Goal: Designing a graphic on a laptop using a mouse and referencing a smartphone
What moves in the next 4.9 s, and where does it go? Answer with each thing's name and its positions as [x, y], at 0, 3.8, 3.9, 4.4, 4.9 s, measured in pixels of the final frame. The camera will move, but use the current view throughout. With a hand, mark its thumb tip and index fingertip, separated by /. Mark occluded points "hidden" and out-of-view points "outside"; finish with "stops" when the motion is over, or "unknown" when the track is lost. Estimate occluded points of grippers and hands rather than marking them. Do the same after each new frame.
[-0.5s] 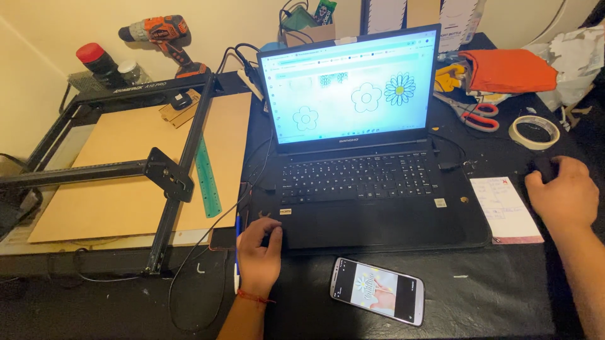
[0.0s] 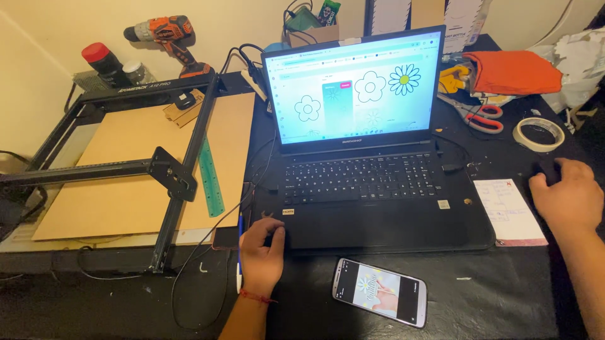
left hand: [279, 228]/[283, 225] outside outside [258, 258]/[270, 253] [246, 251]/[259, 249]

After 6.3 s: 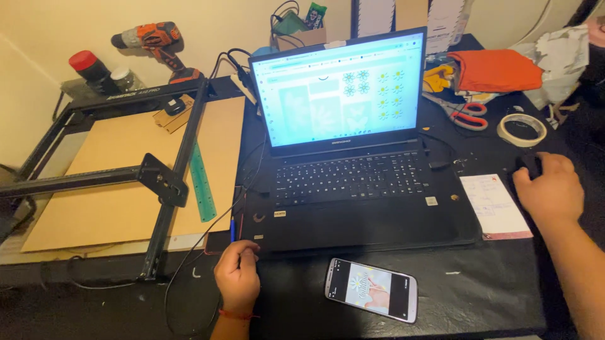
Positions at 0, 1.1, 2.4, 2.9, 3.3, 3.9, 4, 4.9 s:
left hand: [245, 250]/[258, 248] [251, 246]/[256, 260] stops

